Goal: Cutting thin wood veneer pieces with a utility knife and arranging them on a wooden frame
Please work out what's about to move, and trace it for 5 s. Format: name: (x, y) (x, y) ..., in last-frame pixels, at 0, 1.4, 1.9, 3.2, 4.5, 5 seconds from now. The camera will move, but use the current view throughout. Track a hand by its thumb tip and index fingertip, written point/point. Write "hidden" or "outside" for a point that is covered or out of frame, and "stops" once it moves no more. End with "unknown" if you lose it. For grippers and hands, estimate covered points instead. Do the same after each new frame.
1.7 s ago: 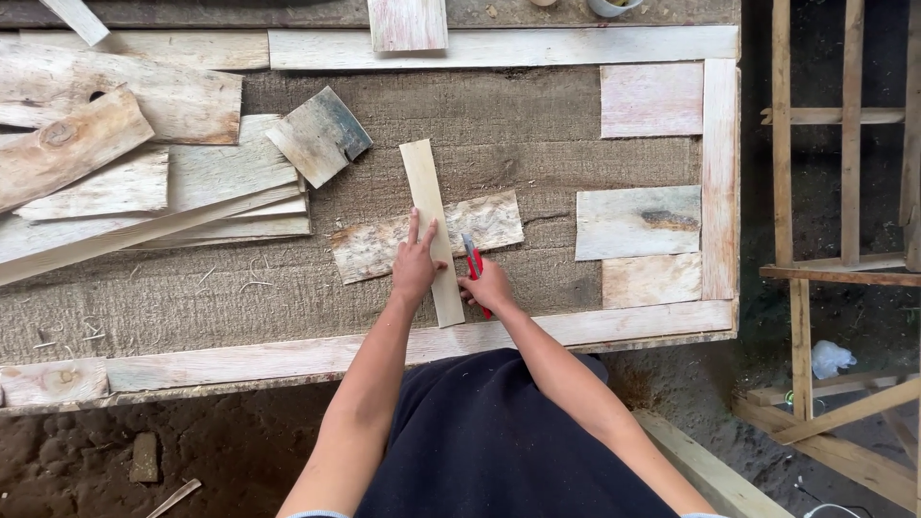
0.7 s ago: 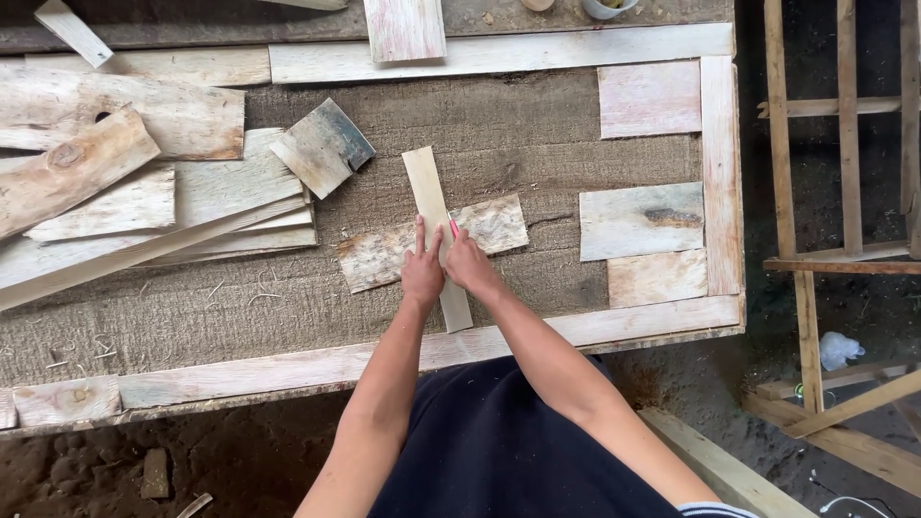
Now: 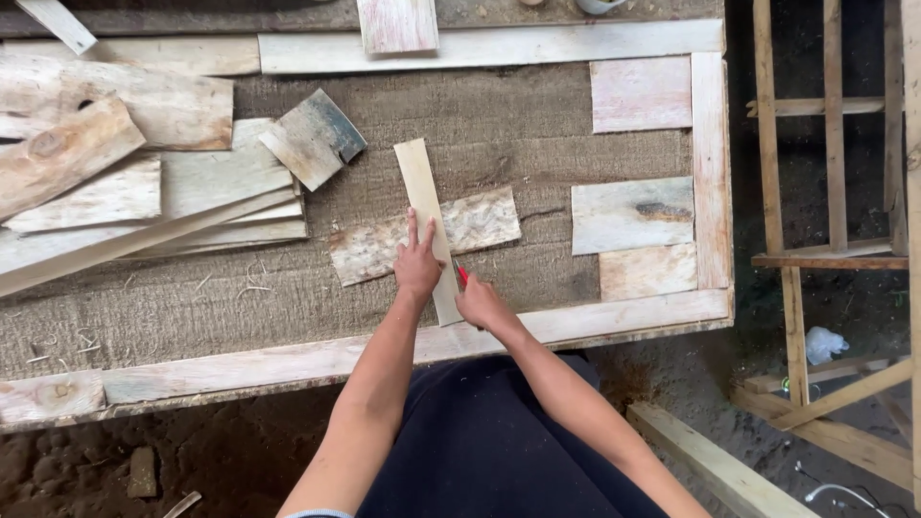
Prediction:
red utility knife: (465, 278) (457, 263) (460, 250) (463, 283) (505, 283) (513, 269)
narrow pale wooden straightedge strip: (429, 232) (431, 231) (430, 231) (430, 230) (322, 234) (322, 234)
left hand: (443, 265)/(432, 222) (443, 266)/(434, 222) (443, 267)/(433, 222) (443, 265)/(432, 220) (415, 261)/(398, 223) (422, 248)/(410, 239)
right hand: (453, 298)/(467, 286) (457, 285)/(462, 276) (457, 270)/(467, 258) (460, 301)/(467, 294) (492, 284)/(485, 284) (497, 241)/(500, 258)

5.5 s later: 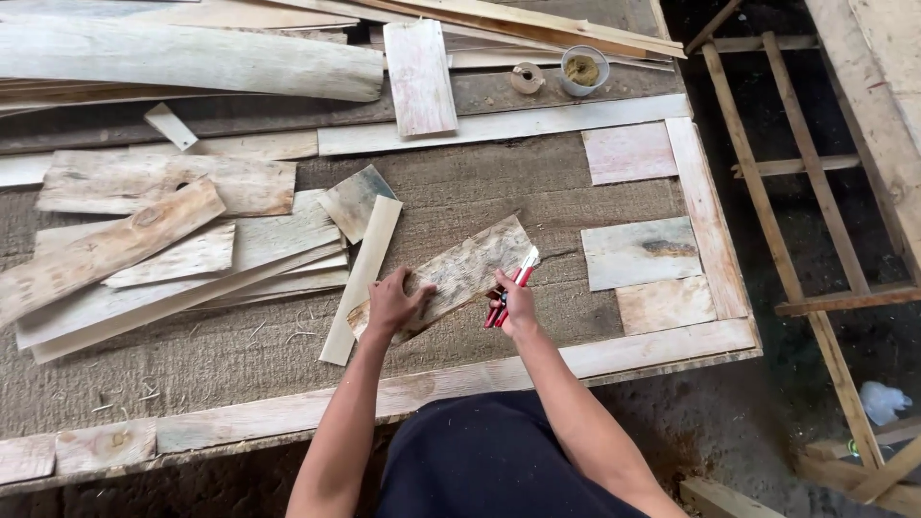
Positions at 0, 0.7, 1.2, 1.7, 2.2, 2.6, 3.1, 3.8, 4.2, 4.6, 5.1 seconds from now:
red utility knife: (515, 286) (495, 291) (507, 305) (543, 273) (473, 273) (466, 269) (469, 291) (498, 258) (490, 280) (509, 272) (469, 276)
long mottled veneer piece: (443, 282) (434, 279) (436, 286) (438, 284) (442, 285) (440, 277) (440, 276) (447, 270) (445, 284) (404, 264) (401, 276)
left hand: (433, 289)/(413, 276) (433, 282)/(417, 267) (423, 319)/(430, 295) (421, 323)/(424, 282) (427, 327)/(428, 283) (428, 320)/(424, 279) (430, 319)/(425, 280) (417, 285)/(424, 277) (428, 292)/(431, 275) (410, 279)/(435, 258) (407, 296)/(435, 278)
right hand: (493, 272)/(501, 282) (475, 275)/(478, 286) (491, 288)/(489, 297) (523, 270)/(536, 266) (466, 283)/(469, 287) (463, 280)/(470, 283) (459, 306)/(467, 312) (461, 286)/(492, 227) (467, 288)/(478, 297) (496, 257)/(490, 262) (460, 286)/(459, 292)

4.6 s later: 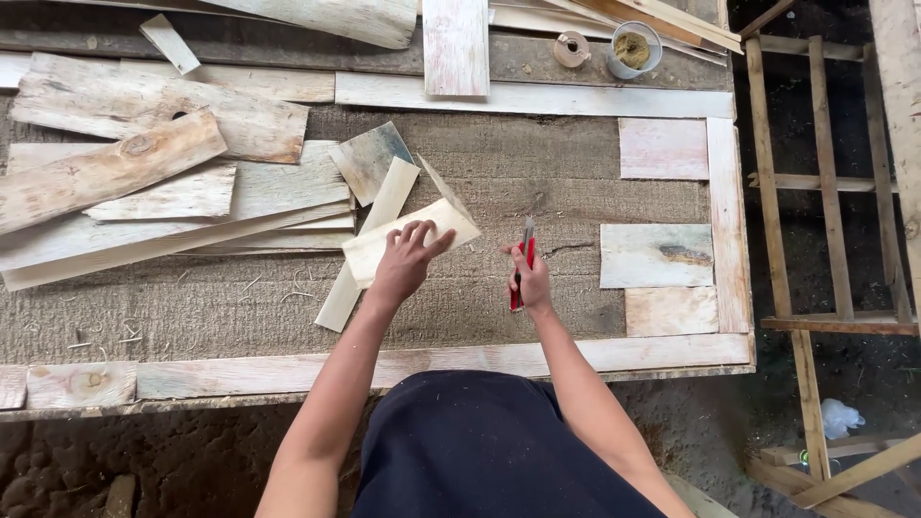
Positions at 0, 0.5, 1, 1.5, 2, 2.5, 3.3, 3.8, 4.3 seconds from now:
red utility knife: (525, 262) (480, 258) (483, 261) (454, 235) (449, 237) (453, 246) (472, 290) (528, 293) (539, 277)
long mottled veneer piece: (416, 237) (409, 247) (425, 244) (427, 248) (427, 247) (429, 248) (431, 249) (436, 257) (447, 268)
left hand: (420, 255)/(450, 236) (414, 271)/(445, 256) (415, 292)/(414, 241) (413, 285)/(419, 247) (420, 289)/(422, 250) (422, 286)/(421, 249) (419, 285)/(419, 247) (427, 305)/(408, 240) (424, 315)/(421, 247)
right hand: (515, 245)/(506, 249) (470, 268)/(468, 273) (478, 268)/(477, 278) (455, 249)/(461, 256) (449, 253)/(456, 259) (454, 266)/(460, 268) (474, 300)/(479, 309) (508, 274)/(512, 282) (528, 255)/(531, 268)

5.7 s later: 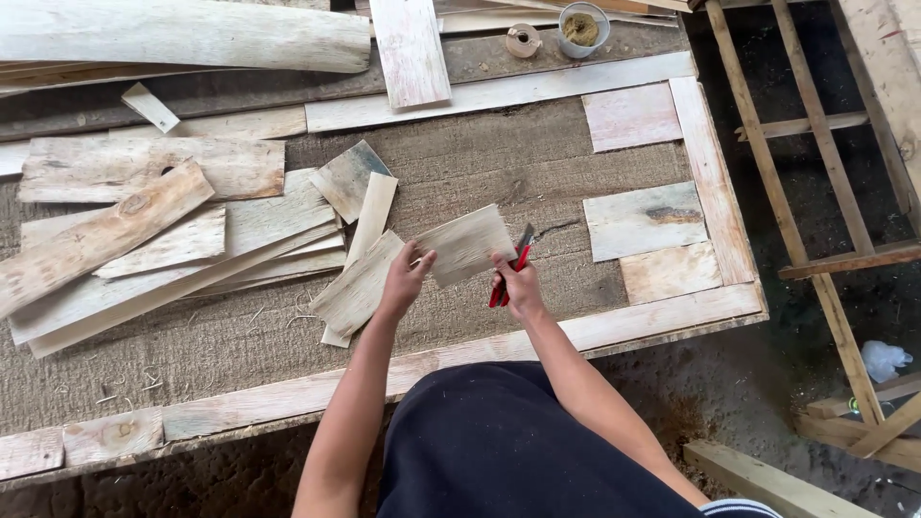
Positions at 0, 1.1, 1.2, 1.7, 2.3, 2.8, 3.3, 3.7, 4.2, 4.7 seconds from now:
red utility knife: (514, 268) (508, 254) (502, 257) (477, 269) (475, 261) (476, 260) (478, 259) (477, 256) (477, 259) (484, 251)
small rectangular veneer piece: (465, 245) (449, 273) (444, 279) (441, 245) (437, 242) (435, 240) (444, 247) (446, 245) (445, 245) (451, 252)
left hand: (432, 257)/(425, 241) (422, 251)/(399, 229) (440, 266)/(429, 240) (435, 263)/(444, 239) (438, 262)/(442, 240) (435, 259)/(436, 238) (441, 269)/(446, 248) (444, 266)/(448, 243) (444, 270)/(447, 245) (448, 274)/(453, 252)
right hand: (492, 252)/(501, 258) (483, 268)/(486, 261) (476, 271)/(478, 264) (459, 263)/(476, 284) (459, 259)/(477, 279) (464, 255)/(476, 279) (460, 250)/(473, 277) (457, 249)/(473, 276) (460, 253)/(476, 279) (471, 242)/(485, 271)

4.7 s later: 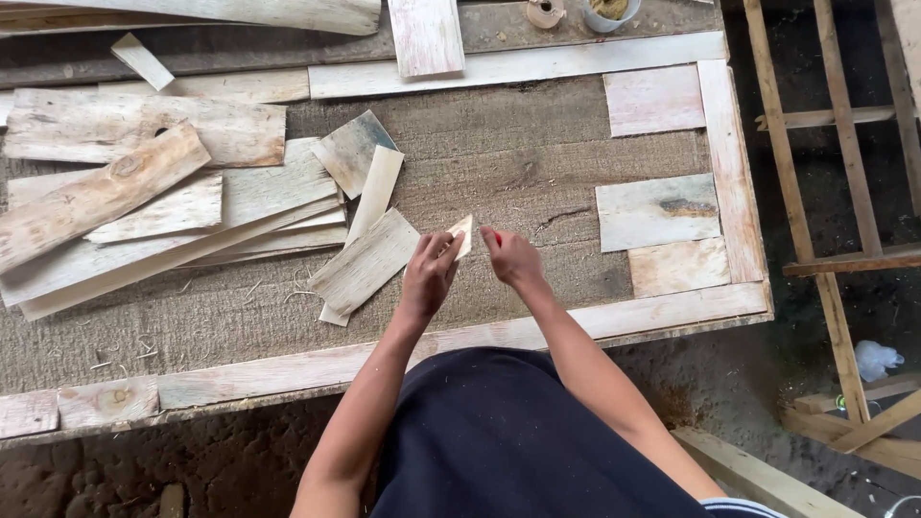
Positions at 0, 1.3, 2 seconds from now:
small rectangular veneer piece: (459, 237) (448, 222) (456, 230)
left hand: (454, 260)/(461, 237) (445, 241)/(449, 221) (457, 244)/(458, 231)

